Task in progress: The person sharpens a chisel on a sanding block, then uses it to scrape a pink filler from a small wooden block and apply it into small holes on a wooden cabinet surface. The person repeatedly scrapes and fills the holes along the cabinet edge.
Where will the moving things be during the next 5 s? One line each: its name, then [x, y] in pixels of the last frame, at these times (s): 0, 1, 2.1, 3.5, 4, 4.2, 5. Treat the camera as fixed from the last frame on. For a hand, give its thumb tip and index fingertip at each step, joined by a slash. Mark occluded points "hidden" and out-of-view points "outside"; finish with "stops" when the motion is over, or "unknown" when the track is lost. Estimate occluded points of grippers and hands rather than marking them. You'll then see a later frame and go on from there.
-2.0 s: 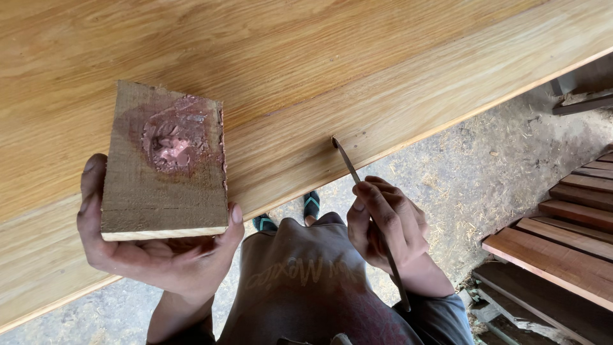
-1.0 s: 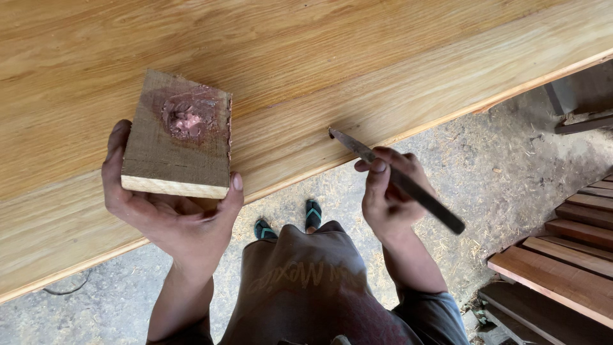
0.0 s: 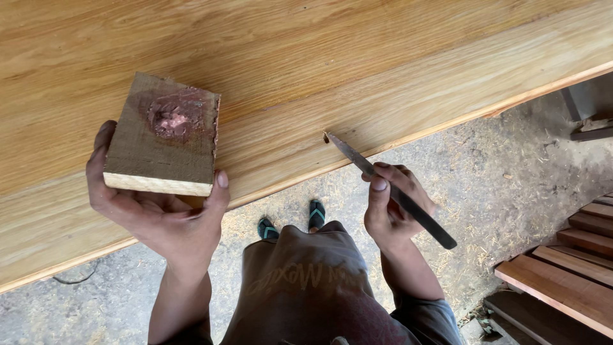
small wooden block with pink filler: [165, 134] [163, 130] [158, 133] [151, 137] [153, 141] [151, 142] [156, 139]
flat pointed metal knife: [389, 188] [343, 206] [385, 172] [403, 172] [361, 206] [359, 202] [354, 206]
left hand: [220, 172]/[102, 165] [219, 168]/[102, 161] [214, 169]/[94, 166] [212, 173]/[87, 171] [216, 176]/[87, 178] [215, 177]/[86, 180] [217, 176]/[89, 175]
right hand: [377, 177]/[380, 168] [344, 202]/[343, 197] [376, 168]/[374, 157] [388, 169]/[384, 159] [352, 191]/[349, 187] [356, 189]/[360, 183] [346, 188]/[344, 187]

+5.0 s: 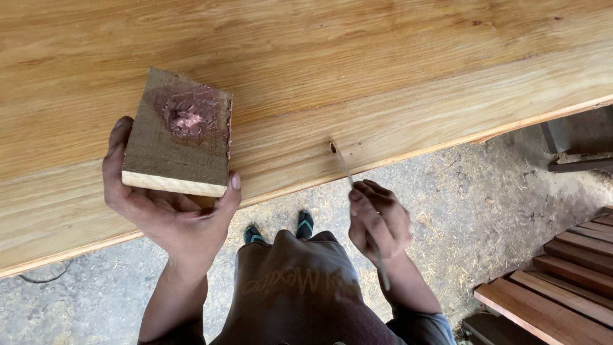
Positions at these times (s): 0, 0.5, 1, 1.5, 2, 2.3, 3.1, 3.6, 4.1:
flat pointed metal knife: [362, 213] [342, 208] [340, 212] [380, 205] [379, 207] [364, 207] [393, 203] [394, 201] [387, 209]
right hand: [356, 195]/[354, 194] [336, 193]/[332, 187] [346, 196]/[344, 191] [366, 194]/[365, 185] [366, 191]/[373, 181] [361, 196]/[359, 192] [378, 190]/[379, 183] [379, 182]/[376, 177] [374, 194]/[379, 184]

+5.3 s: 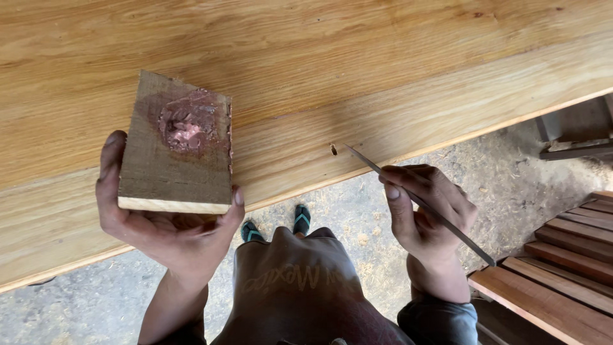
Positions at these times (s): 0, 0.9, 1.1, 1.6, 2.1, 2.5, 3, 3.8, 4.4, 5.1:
small wooden block with pink filler: [179, 144] [176, 143] [178, 148] [155, 157] [172, 164] [182, 164] [189, 159] stops
flat pointed metal knife: [420, 202] [436, 165] [413, 169] [334, 169] [371, 117] [371, 99] [382, 124] [389, 160] [405, 129] [420, 132]
left hand: [238, 186]/[112, 176] [243, 195]/[105, 173] [243, 204]/[104, 185] [234, 206]/[77, 199] [242, 204]/[100, 196] [242, 198]/[114, 192] [244, 192]/[127, 189] [246, 189]/[130, 185] [247, 189]/[135, 186] [245, 187]/[134, 189]
right hand: [395, 185]/[394, 176] [411, 157]/[410, 148] [377, 160]/[376, 150] [318, 152]/[329, 156] [357, 133]/[351, 137] [358, 118]/[351, 127] [366, 137]/[363, 145] [369, 160]/[367, 156] [381, 139]/[374, 149] [398, 140]/[385, 142]

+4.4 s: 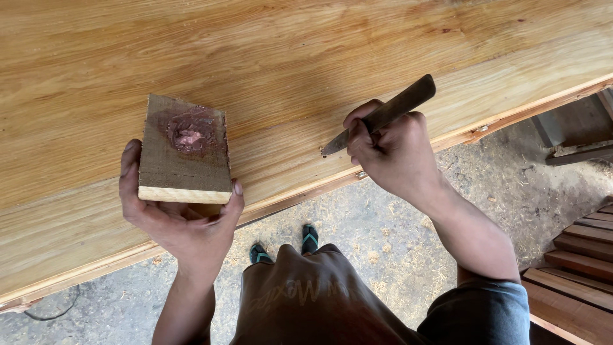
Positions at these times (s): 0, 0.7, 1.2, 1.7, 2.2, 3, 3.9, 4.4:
small wooden block with pink filler: [186, 149] [186, 150] [183, 154] [207, 169] [162, 258] outside [238, 303] [245, 299]
flat pointed metal knife: [376, 117] [391, 119] [419, 125] [475, 178] [404, 186] [299, 260] [336, 280] [323, 288]
left hand: [237, 182]/[134, 172] [236, 180]/[133, 173] [234, 183]/[130, 178] [258, 196]/[154, 188] [234, 269]/[123, 326] outside [284, 315]/outside [294, 313]/outside
right hand: [357, 127]/[351, 138] [372, 128]/[361, 131] [397, 128]/[387, 124] [467, 189]/[476, 183] [403, 212]/[395, 194] [312, 268]/[301, 266] [341, 282]/[339, 273] [324, 289]/[317, 280]

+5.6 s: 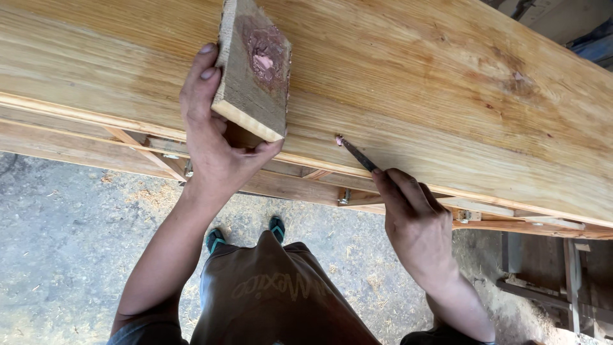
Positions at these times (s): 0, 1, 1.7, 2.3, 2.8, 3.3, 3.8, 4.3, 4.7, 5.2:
small wooden block with pink filler: [254, 69] [254, 72] [258, 81] [274, 101] [264, 88] [259, 77] stops
flat pointed metal knife: [381, 178] [402, 164] [410, 161] [344, 154] [398, 171] [390, 174] [404, 160] [399, 164] [388, 169] [392, 162]
left hand: [285, 125]/[215, 76] [284, 130]/[211, 76] [285, 154]/[208, 93] [289, 159]/[239, 136] [290, 146]/[235, 121] [285, 129]/[232, 103] [290, 130]/[235, 98] stops
right hand: [396, 189]/[381, 177] [415, 174]/[394, 162] [410, 168]/[407, 155] [343, 157]/[340, 136] [395, 173]/[394, 154] [389, 186]/[378, 168] [406, 168]/[393, 159] [410, 175]/[389, 160] [395, 178]/[377, 165] [405, 172]/[381, 159]

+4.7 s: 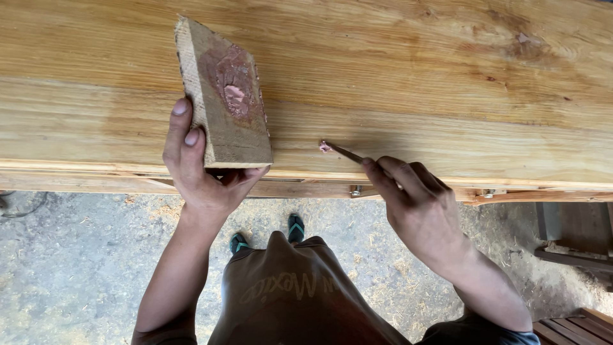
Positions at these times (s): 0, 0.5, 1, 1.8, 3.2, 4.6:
flat pointed metal knife: [379, 169] [382, 162] [382, 163] [395, 145] [389, 157] [380, 168]
right hand: [388, 177]/[368, 165] [398, 171]/[370, 160] [394, 173]/[368, 161] [386, 155]/[370, 147] [384, 164]/[368, 151] [380, 180]/[362, 166]

